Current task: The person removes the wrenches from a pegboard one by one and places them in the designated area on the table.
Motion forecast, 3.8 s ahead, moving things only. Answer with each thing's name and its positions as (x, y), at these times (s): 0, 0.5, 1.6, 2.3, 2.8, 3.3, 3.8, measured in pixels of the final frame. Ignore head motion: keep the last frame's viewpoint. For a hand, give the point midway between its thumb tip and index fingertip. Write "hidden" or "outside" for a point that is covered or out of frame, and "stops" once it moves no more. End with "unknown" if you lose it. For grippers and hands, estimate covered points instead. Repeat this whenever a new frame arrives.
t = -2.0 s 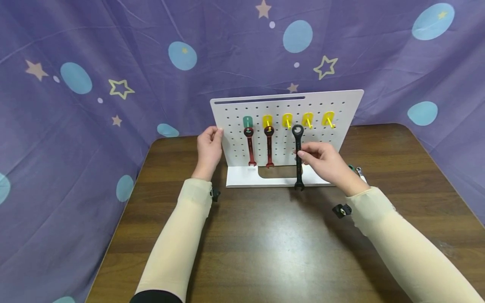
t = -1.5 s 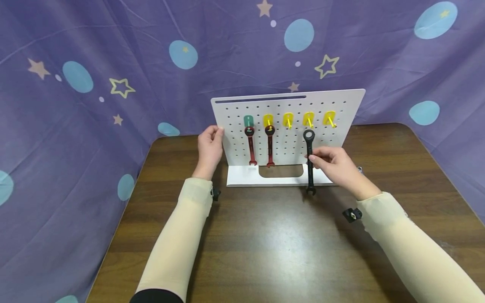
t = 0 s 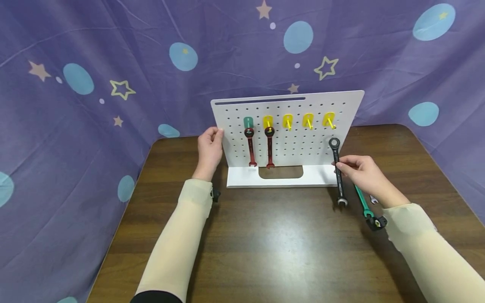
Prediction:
black wrench: (338, 172) (350, 175) (370, 181) (379, 187) (380, 189) stops
right hand: (331, 164) (342, 166) (361, 174) (370, 180) stops

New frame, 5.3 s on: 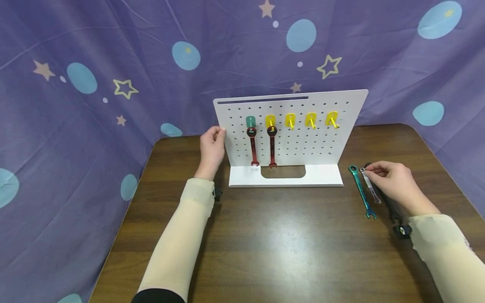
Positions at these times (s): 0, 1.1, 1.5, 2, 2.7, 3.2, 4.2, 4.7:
right hand: (360, 171) (326, 167) (312, 165) (296, 162) (278, 153) (268, 144) (267, 146) (268, 149)

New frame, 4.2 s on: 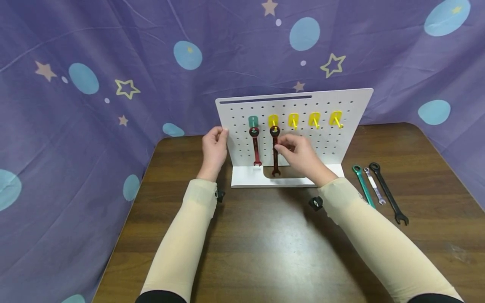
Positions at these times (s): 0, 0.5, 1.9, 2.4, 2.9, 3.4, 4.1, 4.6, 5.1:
larger red wrench: (276, 151) (277, 156) (280, 158) (286, 158) (297, 160) (308, 162) (318, 163) (326, 164) (336, 165)
right hand: (270, 146) (271, 149) (273, 150) (280, 151) (291, 152) (302, 153) (311, 154) (320, 156) (331, 157)

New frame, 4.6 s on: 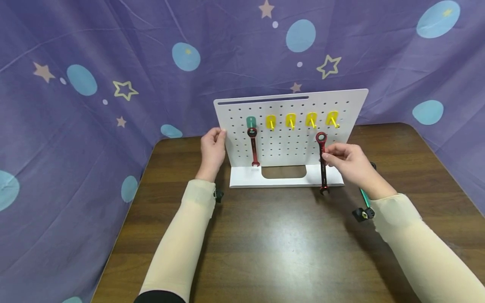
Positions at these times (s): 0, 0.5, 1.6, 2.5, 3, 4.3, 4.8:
larger red wrench: (323, 163) (333, 164) (363, 168) (390, 177) (401, 184) (400, 190) (399, 192)
right hand: (317, 155) (328, 156) (359, 158) (384, 166) (393, 173) (389, 180) (388, 181)

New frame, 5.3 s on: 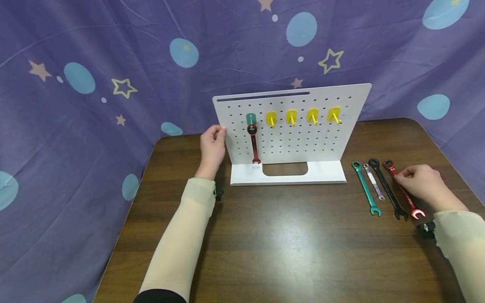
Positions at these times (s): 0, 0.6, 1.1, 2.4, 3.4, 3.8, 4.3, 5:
right hand: (394, 179) (397, 179) (387, 169) (330, 161) (285, 156) (278, 155) (266, 151) (257, 149)

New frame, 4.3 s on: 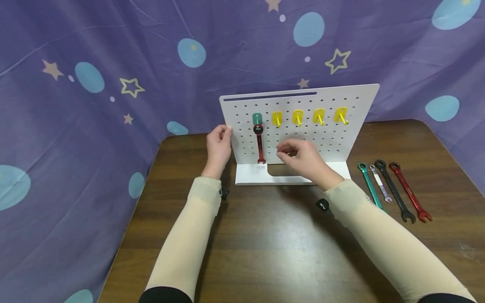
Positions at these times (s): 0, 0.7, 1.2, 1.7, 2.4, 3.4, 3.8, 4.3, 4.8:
smaller red wrench: (260, 145) (260, 145) (260, 145) (260, 145) (261, 150) (263, 155) (262, 154) (263, 154) (270, 155)
right hand: (272, 151) (263, 149) (259, 146) (253, 146) (254, 151) (256, 156) (256, 155) (256, 154) (263, 156)

